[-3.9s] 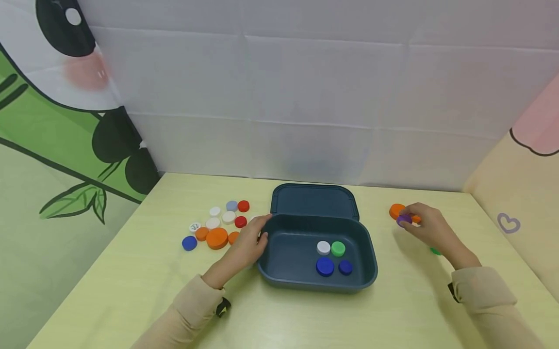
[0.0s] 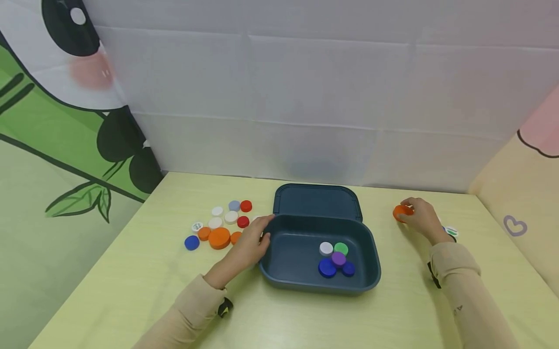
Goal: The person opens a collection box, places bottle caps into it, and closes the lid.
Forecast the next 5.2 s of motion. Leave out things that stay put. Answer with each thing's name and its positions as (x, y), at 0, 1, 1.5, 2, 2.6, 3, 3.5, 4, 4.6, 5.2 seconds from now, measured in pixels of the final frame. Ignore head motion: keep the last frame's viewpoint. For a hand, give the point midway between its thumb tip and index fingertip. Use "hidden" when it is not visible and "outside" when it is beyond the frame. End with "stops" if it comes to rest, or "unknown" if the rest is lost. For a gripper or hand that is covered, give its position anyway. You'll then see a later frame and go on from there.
large orange bottle cap: (403, 212) (402, 222) (375, 224) (330, 241) (309, 263) (306, 269) stops
right hand: (391, 210) (389, 222) (361, 225) (318, 244) (297, 266) (294, 272) (296, 271) (319, 247) (381, 228) (419, 247)

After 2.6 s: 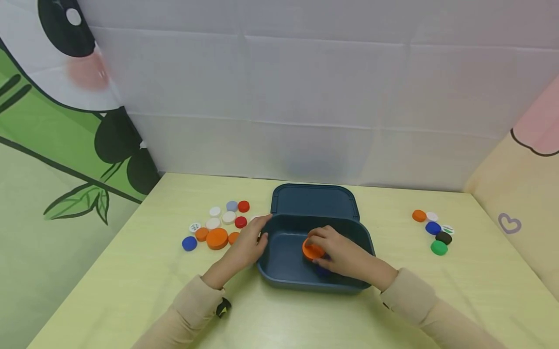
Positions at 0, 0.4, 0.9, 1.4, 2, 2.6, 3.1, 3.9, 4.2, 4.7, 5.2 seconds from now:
dark green bottle cap: (438, 248) (438, 248) (438, 248) (438, 248) (438, 248) (438, 248) (441, 244) (436, 240) (420, 232) (380, 230) (344, 238)
right hand: (302, 254) (299, 260) (301, 258) (322, 234) (379, 213) (415, 230) (422, 242) (419, 237) (404, 231) (365, 232) (329, 239)

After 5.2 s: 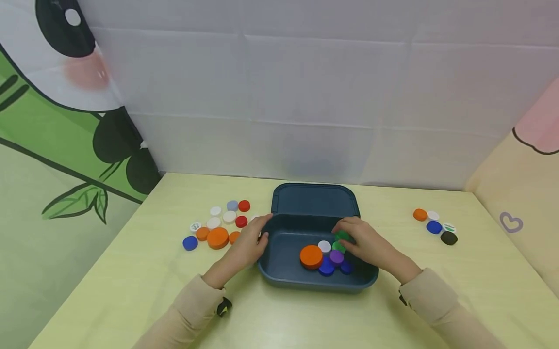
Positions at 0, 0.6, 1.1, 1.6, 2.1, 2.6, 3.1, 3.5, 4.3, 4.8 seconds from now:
dark green bottle cap: (342, 237) (328, 244) stops
right hand: (328, 238) (313, 245) (312, 244) (331, 222) (367, 205) (391, 202) (405, 206) (408, 209) (408, 212) (401, 208)

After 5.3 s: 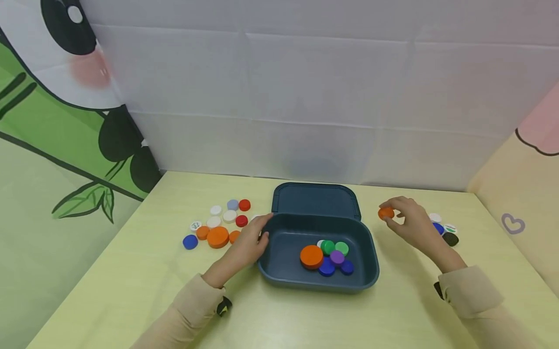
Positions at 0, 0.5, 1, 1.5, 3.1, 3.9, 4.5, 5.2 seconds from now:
small orange bottle cap: (386, 213) (348, 229) (336, 234) (335, 237) stops
blue bottle cap: (438, 228) (438, 228) (438, 228) (438, 228) (438, 228) (434, 228) (433, 227) (400, 217)
right hand: (374, 214) (336, 231) (325, 239) (324, 241) (411, 212) (420, 224) (419, 224) (387, 217)

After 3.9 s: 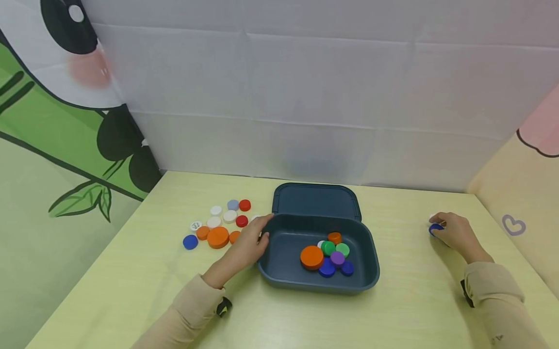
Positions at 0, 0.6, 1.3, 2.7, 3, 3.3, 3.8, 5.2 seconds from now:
blue bottle cap: (435, 229) (435, 228) (401, 217) (350, 245) (350, 245) (355, 241) (349, 261) (349, 261)
black bottle cap: (454, 240) (454, 240) (454, 240) (454, 240) (454, 240) (454, 240) (454, 240) (458, 270)
left hand: (264, 223) (264, 223) (264, 223) (264, 223) (264, 223) (264, 223) (264, 223) (254, 233)
right hand: (420, 225) (420, 225) (387, 217) (335, 248) (336, 248) (339, 240) (364, 214) (445, 260)

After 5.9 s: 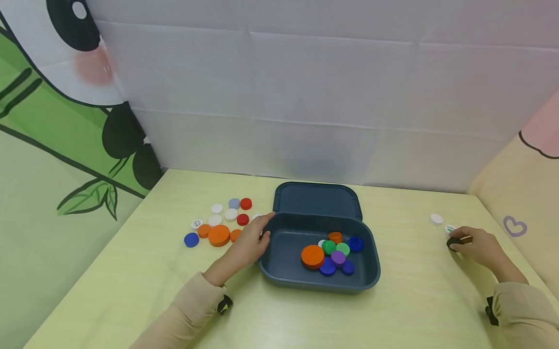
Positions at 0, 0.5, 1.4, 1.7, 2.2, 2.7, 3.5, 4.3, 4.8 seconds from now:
black bottle cap: (454, 242) (447, 235) (370, 236) (352, 255) (346, 271) (343, 274) (341, 278) stops
right hand: (440, 241) (431, 232) (357, 238) (337, 257) (330, 274) (330, 277) (330, 266) (378, 216) (418, 215)

